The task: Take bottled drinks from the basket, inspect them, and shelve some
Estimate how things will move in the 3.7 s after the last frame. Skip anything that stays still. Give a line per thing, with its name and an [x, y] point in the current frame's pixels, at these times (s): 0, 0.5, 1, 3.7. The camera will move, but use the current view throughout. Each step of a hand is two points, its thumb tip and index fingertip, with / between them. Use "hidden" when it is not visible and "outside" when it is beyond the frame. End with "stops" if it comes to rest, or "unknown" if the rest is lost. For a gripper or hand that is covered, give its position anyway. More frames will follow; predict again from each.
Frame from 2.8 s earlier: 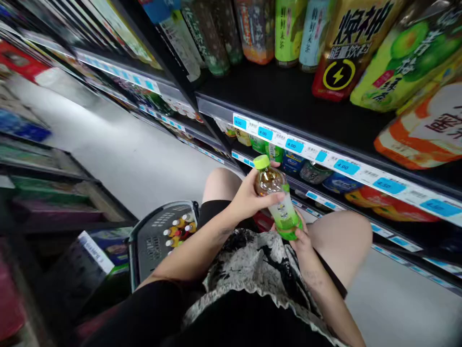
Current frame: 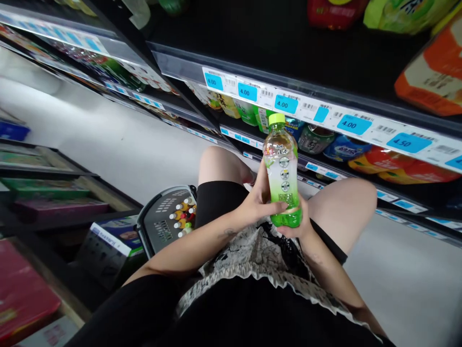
green tea bottle with green cap: [282, 173] [284, 172] [284, 172] [272, 166]
right hand: [275, 228]/[281, 188] [277, 230]/[281, 190] [280, 232]/[283, 190] [263, 212]/[287, 177]

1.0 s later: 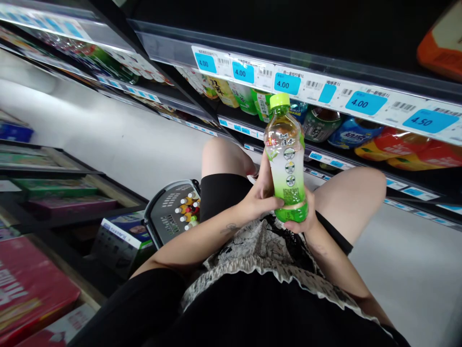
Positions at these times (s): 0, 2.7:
green tea bottle with green cap: [286, 161] [273, 156]
right hand: [283, 224]/[286, 180] [265, 204]/[290, 167]

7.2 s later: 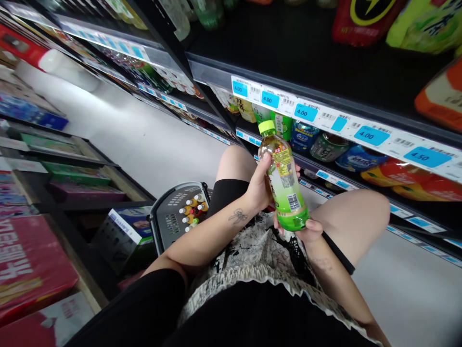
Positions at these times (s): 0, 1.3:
green tea bottle with green cap: [282, 177] [274, 184]
left hand: [270, 153]/[292, 162] [277, 178]/[276, 172]
right hand: [305, 224]/[277, 217] [299, 224]/[271, 207]

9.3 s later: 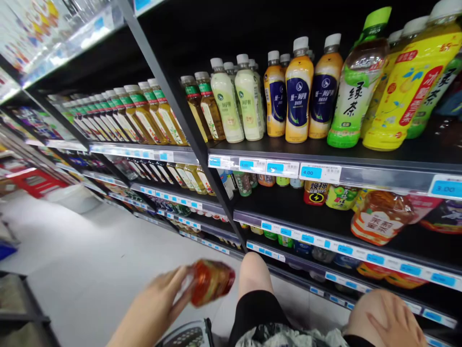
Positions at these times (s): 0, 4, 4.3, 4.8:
amber energy drink bottle with lightning logo: [210, 281] [288, 197] [288, 196] [317, 203]
left hand: [200, 272]/[198, 265] [264, 223]/[263, 223] [282, 210]/[275, 197] [313, 217]/[304, 198]
right hand: [371, 311]/[383, 297] [379, 305]/[394, 297] stops

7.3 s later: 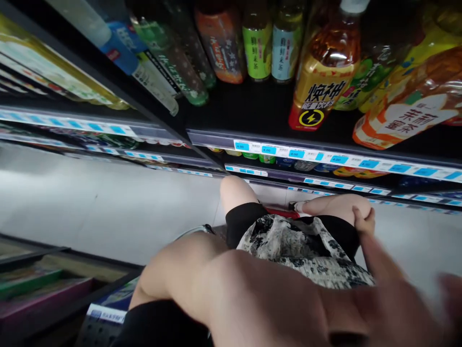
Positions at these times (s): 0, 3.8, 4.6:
small yellow-green tea bottle with white cap: hidden [189, 259] [241, 234]

